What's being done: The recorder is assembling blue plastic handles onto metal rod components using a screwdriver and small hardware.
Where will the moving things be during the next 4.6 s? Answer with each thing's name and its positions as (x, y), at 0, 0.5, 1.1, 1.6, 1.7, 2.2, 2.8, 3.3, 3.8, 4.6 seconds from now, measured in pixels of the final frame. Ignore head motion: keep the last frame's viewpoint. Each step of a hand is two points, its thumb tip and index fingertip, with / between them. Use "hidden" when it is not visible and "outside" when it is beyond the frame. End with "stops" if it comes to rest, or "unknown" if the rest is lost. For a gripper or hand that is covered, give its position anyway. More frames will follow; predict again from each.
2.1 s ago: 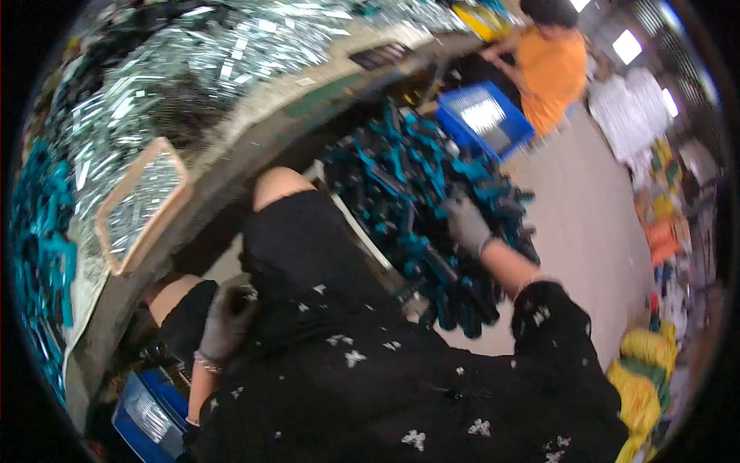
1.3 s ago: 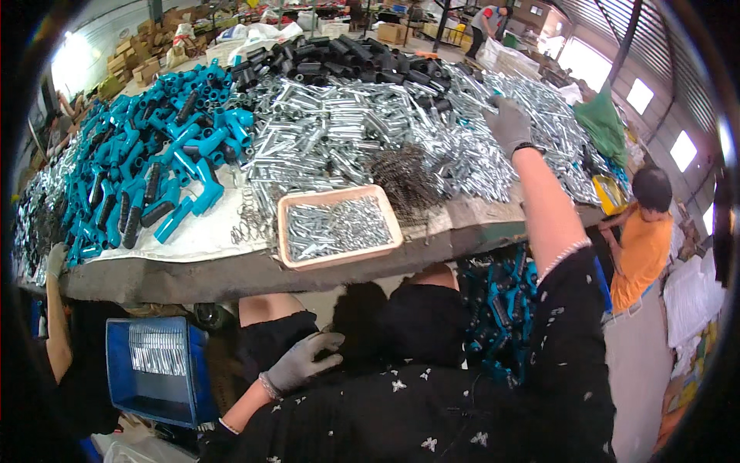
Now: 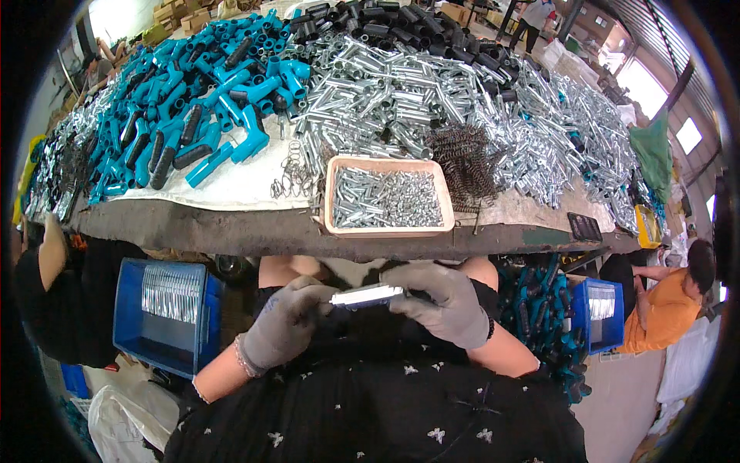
slotted metal tube: (365, 296) (326, 308) (339, 306) (316, 317) (327, 325) hidden hidden (261, 306) (338, 320) (358, 340)
thin metal firing rod: hidden hidden hidden hidden hidden hidden hidden (287, 322) (421, 309) (397, 321)
dark coil spring: hidden hidden hidden (347, 302) (346, 317) hidden hidden (266, 289) (353, 305) (378, 329)
left hand: (318, 317)/(334, 293) (333, 299)/(345, 299) (331, 318)/(332, 314) (296, 330)/(296, 316) (320, 338)/(323, 302) (189, 296)/(189, 297) (208, 296)/(210, 295) (271, 340)/(272, 338) (334, 339)/(334, 307) (343, 351)/(343, 333)
right hand: (393, 305)/(390, 278) (346, 214)/(357, 205) (418, 112)/(431, 96) (342, 317)/(338, 301) (337, 337)/(331, 316) (376, 313)/(370, 289) (376, 315)/(368, 303) (299, 337)/(291, 312) (425, 309)/(427, 305) (388, 330)/(393, 323)

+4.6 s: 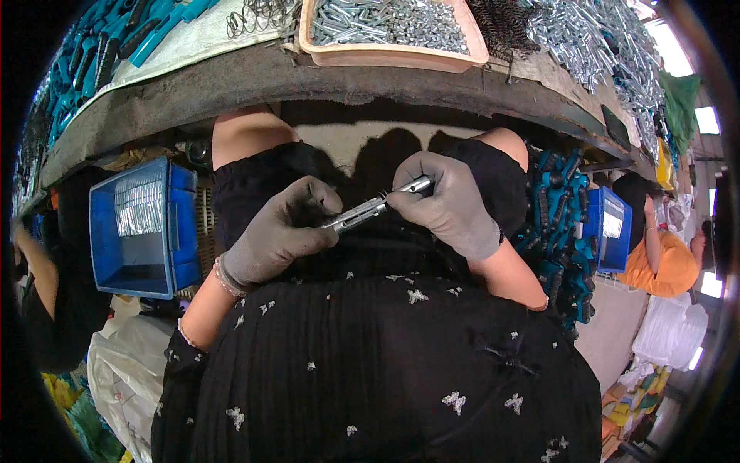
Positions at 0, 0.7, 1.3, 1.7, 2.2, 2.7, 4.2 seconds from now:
slotted metal tube: (355, 215) (349, 218) (352, 220) (343, 212) (280, 199) (225, 197) (308, 231)
blue plastic sleeve: (156, 38) (156, 38) (156, 38) (156, 38) (156, 38) (145, 42) (360, 213)
left hand: (334, 231)/(333, 205) (329, 242)/(328, 217) (336, 245)/(333, 220) (326, 244)/(321, 215) (265, 232)/(275, 204) (212, 221)/(217, 206) (322, 201)/(327, 190)
right hand: (396, 200)/(403, 191) (389, 204)/(399, 194) (383, 193)/(379, 193) (378, 185)/(378, 185) outside (169, 23)/(161, 17) (369, 202)/(367, 196)

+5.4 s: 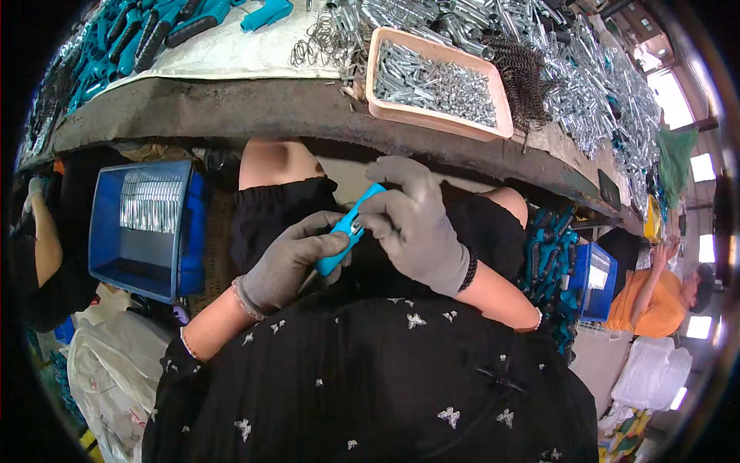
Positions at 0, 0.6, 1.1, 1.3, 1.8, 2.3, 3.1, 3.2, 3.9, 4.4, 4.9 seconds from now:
slotted metal tube: hidden hidden (320, 266) (324, 260) (325, 259) (316, 259) (340, 263) (344, 268) (334, 265) (326, 263) (321, 268)
blue plastic sleeve: (349, 229) (359, 247) (366, 195) (366, 186) (369, 190) (350, 184) (374, 183) (373, 186) (379, 186) (351, 194) (345, 192)
small metal bolt: hidden hidden hidden hidden hidden hidden (381, 193) (375, 195) (382, 214) hidden hidden
left hand: (343, 236)/(354, 230) (353, 263)/(362, 235) (350, 222)/(366, 187) (347, 202)/(360, 170) (354, 214)/(371, 188) (333, 204)/(355, 182) (364, 197)/(379, 177) (364, 203)/(376, 180) (365, 226)/(367, 180) (348, 194)/(363, 196) (335, 178)/(363, 192)
right hand: (370, 216)/(374, 208) (367, 253)/(365, 230) (451, 92)/(448, 80) (436, 98)/(434, 87) (445, 97)/(442, 84) (455, 110)/(451, 89) (392, 200)/(392, 187) (383, 200)/(386, 191) (383, 211)/(402, 173) (406, 171)/(404, 173) (474, 107)/(477, 103)

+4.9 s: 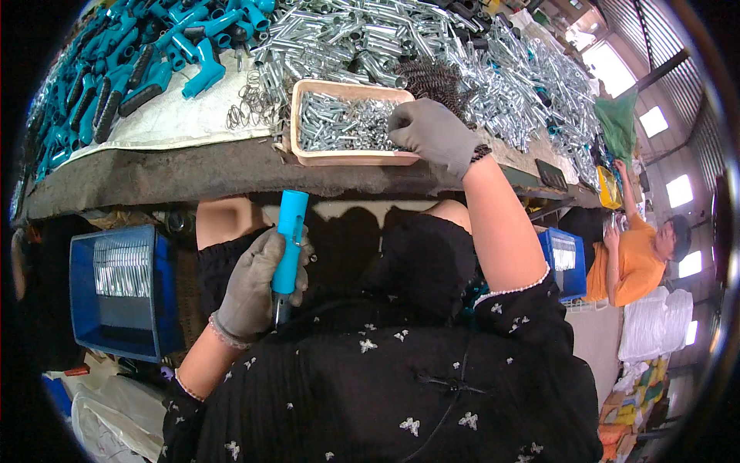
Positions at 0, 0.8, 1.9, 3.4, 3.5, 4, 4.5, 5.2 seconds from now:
slotted metal tube: (280, 311) (295, 314) (301, 325) hidden hidden hidden hidden hidden
blue plastic sleeve: (289, 241) (301, 240) (318, 251) (258, 248) (270, 244) (367, 258) (403, 257) (357, 283)
black grip sleeve: hidden hidden hidden hidden (492, 41) (425, 218) (450, 223) (377, 243)
left hand: (276, 231)/(305, 238) (272, 225)/(322, 239) (285, 233)/(329, 263) (253, 260)/(268, 243) (258, 256)/(266, 239) (357, 254)/(363, 270) (405, 258)/(392, 272) (363, 231)/(373, 253)
right hand: (395, 138)/(398, 133) (340, 224)/(335, 211) (331, 266)/(332, 256) (478, 46)/(487, 53) (499, 36)/(509, 43) (437, 231)/(436, 197) (460, 225)/(465, 198) (388, 253)/(398, 199)

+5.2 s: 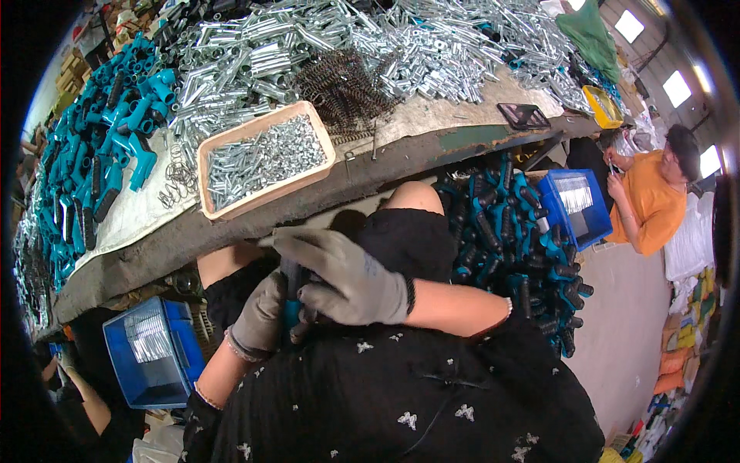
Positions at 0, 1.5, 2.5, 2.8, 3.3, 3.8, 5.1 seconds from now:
blue plastic sleeve: (291, 315) (288, 305) (296, 316) (295, 317) (273, 319) (209, 317) (273, 337)
blue pistol-grip handle: (145, 160) (145, 160) (145, 160) (145, 160) (145, 160) (135, 162) (362, 296)
black grip sleeve: (294, 275) (282, 308) (293, 318) (289, 319) (288, 307) (215, 302) (296, 322)
left hand: (267, 273)/(314, 277) (295, 324)/(280, 290) (304, 331)/(291, 302) (304, 337)/(290, 303) (298, 329)/(285, 296) (221, 319)/(220, 297) (301, 343)/(298, 316)
right hand: (309, 282)/(287, 233) (328, 291)/(320, 278) (333, 317)/(320, 306) (324, 317)/(312, 306) (301, 300)/(299, 287) (131, 154)/(143, 138) (369, 324)/(346, 256)

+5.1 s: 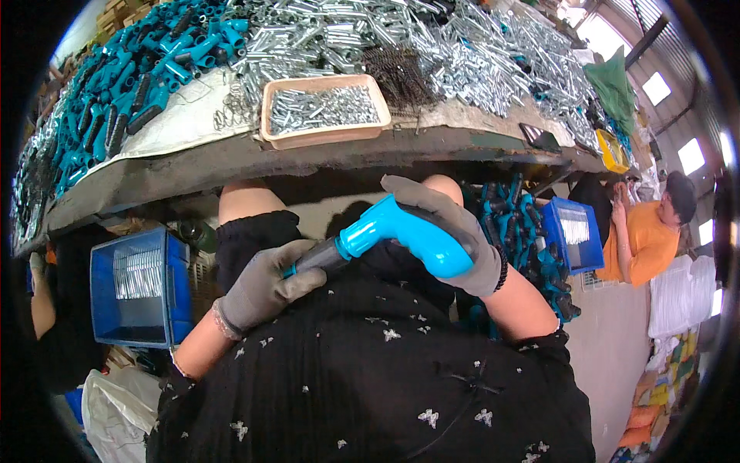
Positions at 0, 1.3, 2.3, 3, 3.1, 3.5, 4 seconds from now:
slotted metal tube: hidden hidden hidden (226, 274) (231, 244) (273, 238) (303, 246)
blue plastic sleeve: (294, 270) (307, 275) (306, 254) (194, 270) (187, 244) (234, 249) (255, 254)
blue pistol-grip handle: (402, 229) (395, 254) (360, 196) (82, 222) (88, 223) (166, 257) (164, 253)
black grip sleeve: (321, 258) (332, 272) (311, 237) (147, 259) (142, 243) (199, 259) (213, 261)
short metal nozzle: hidden hidden hidden (478, 85) (467, 91) (405, 128) (333, 238)
left hand: (324, 277)/(323, 255) (330, 286)/(329, 257) (322, 244)/(331, 243) (178, 260)/(190, 244) (167, 240)/(191, 218) (241, 249)/(256, 228) (255, 260)/(266, 238)
right hand: (407, 251)/(398, 187) (416, 187)/(391, 165) (431, 251)/(400, 216) (466, 83)/(473, 80) (470, 92)/(478, 88) (416, 134)/(404, 122) (329, 243)/(327, 225)

